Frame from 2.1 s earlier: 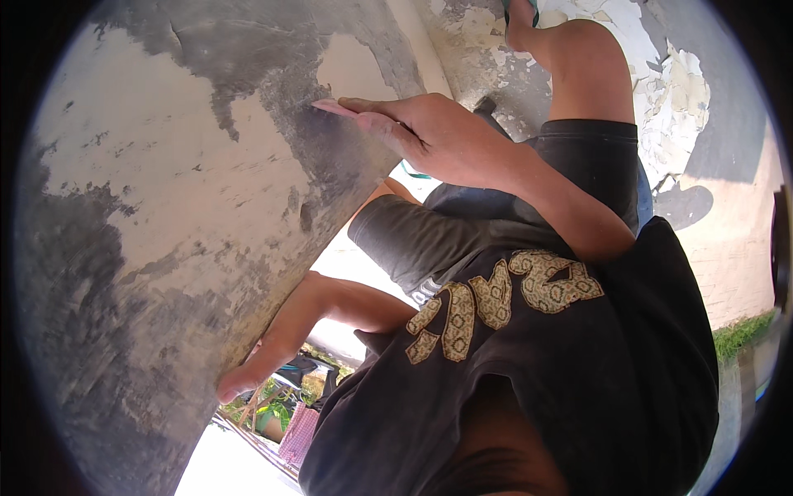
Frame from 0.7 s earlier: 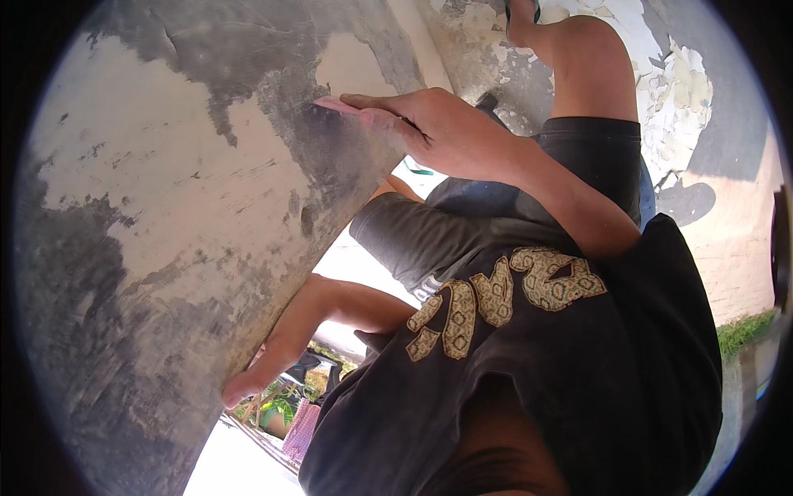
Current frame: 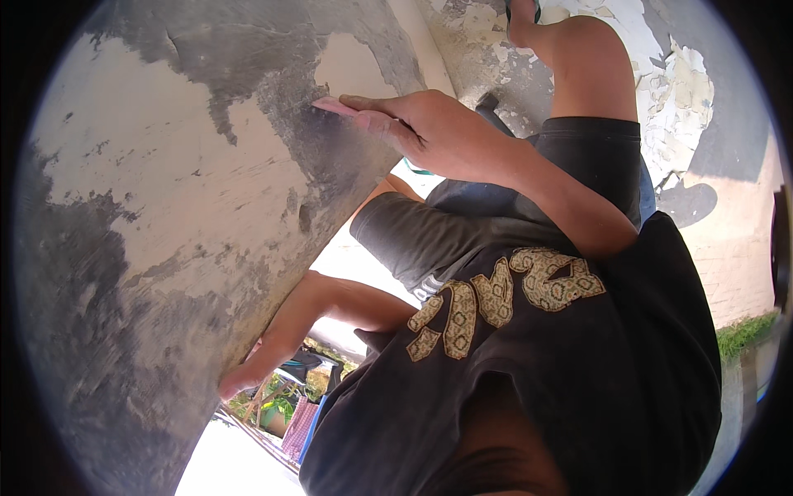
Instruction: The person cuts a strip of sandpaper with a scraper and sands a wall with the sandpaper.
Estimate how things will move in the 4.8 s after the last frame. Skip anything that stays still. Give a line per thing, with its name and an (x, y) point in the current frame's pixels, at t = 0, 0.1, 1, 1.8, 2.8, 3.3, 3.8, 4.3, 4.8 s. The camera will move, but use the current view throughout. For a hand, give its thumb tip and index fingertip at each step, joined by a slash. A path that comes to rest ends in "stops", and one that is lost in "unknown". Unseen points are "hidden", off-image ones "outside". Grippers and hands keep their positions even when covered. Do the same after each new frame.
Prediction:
pink scraper with black handle: (353, 113) (353, 94) (351, 101) (348, 96) (354, 110) (359, 94) (354, 101) stops
left hand: (209, 375)/(160, 348) (211, 375)/(162, 345) (211, 372)/(161, 349) (209, 372)/(159, 349) (213, 374)/(163, 353) (214, 377)/(162, 357) (208, 404)/(152, 376) (216, 389)/(163, 360) (217, 388)/(165, 366)
right hand: (358, 116)/(339, 102) (361, 105)/(335, 87) (365, 111)/(341, 96) (359, 106)/(340, 87) (362, 117)/(343, 96) (370, 107)/(347, 89) (366, 114)/(338, 90) (363, 114)/(342, 97) (366, 112)/(348, 93)

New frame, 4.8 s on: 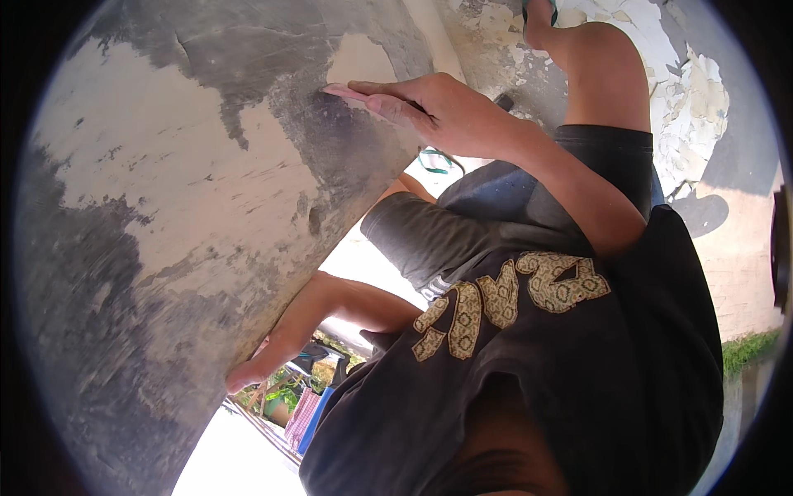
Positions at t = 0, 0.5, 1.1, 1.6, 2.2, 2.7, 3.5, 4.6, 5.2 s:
pink scraper with black handle: (364, 98) (370, 93) (367, 108) (362, 101) (362, 103) (362, 108) (477, 66) (470, 27) (462, 25)
left hand: (222, 373)/(173, 351) (216, 363)/(169, 344) (225, 379)/(177, 362) (224, 377)/(176, 362) (226, 381)/(182, 369) (231, 387)/(186, 377) (210, 314)/(167, 378) (332, 76)/(308, 43) (411, 88)/(436, 97)
right hand: (377, 111)/(360, 91) (382, 112)/(366, 98) (373, 118)/(356, 100) (374, 114)/(345, 94) (363, 106)/(336, 84) (367, 101)/(343, 82) (467, 41)/(461, 50) outside/(455, 3) (465, 5)/(428, 24)

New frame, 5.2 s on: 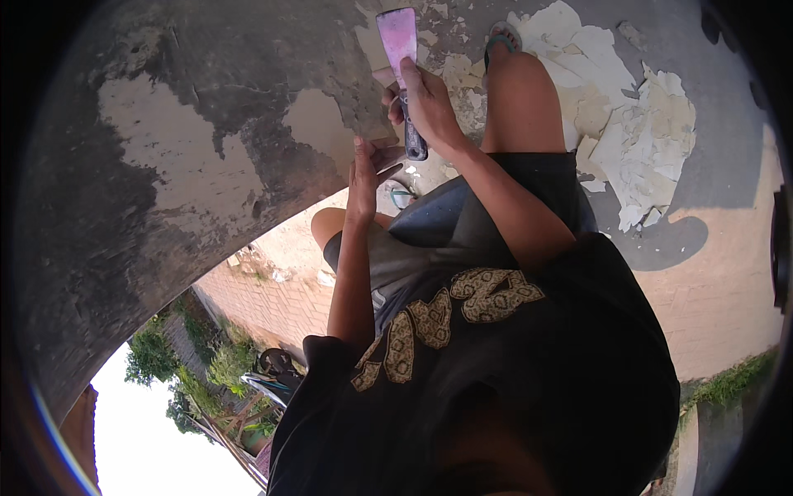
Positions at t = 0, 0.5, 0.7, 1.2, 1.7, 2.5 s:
pink scraper with black handle: (405, 82) (426, 148) (429, 145) (438, 171) (440, 166) (343, 247)
piece of reddish-brown sandpaper: outside outside outside outside (523, 26) (394, 40)
left hand: (367, 140)/(394, 146) (436, 167)/(423, 155) (440, 170)/(423, 154) (449, 195)/(454, 176) (450, 189)/(455, 170) (358, 259)/(353, 246)
right hand: (404, 65)/(380, 83) (498, 33)/(493, 27) (568, 20)/(561, 15) (515, 1)/outside (513, 24)/(523, 32) (387, 49)/(392, 56)

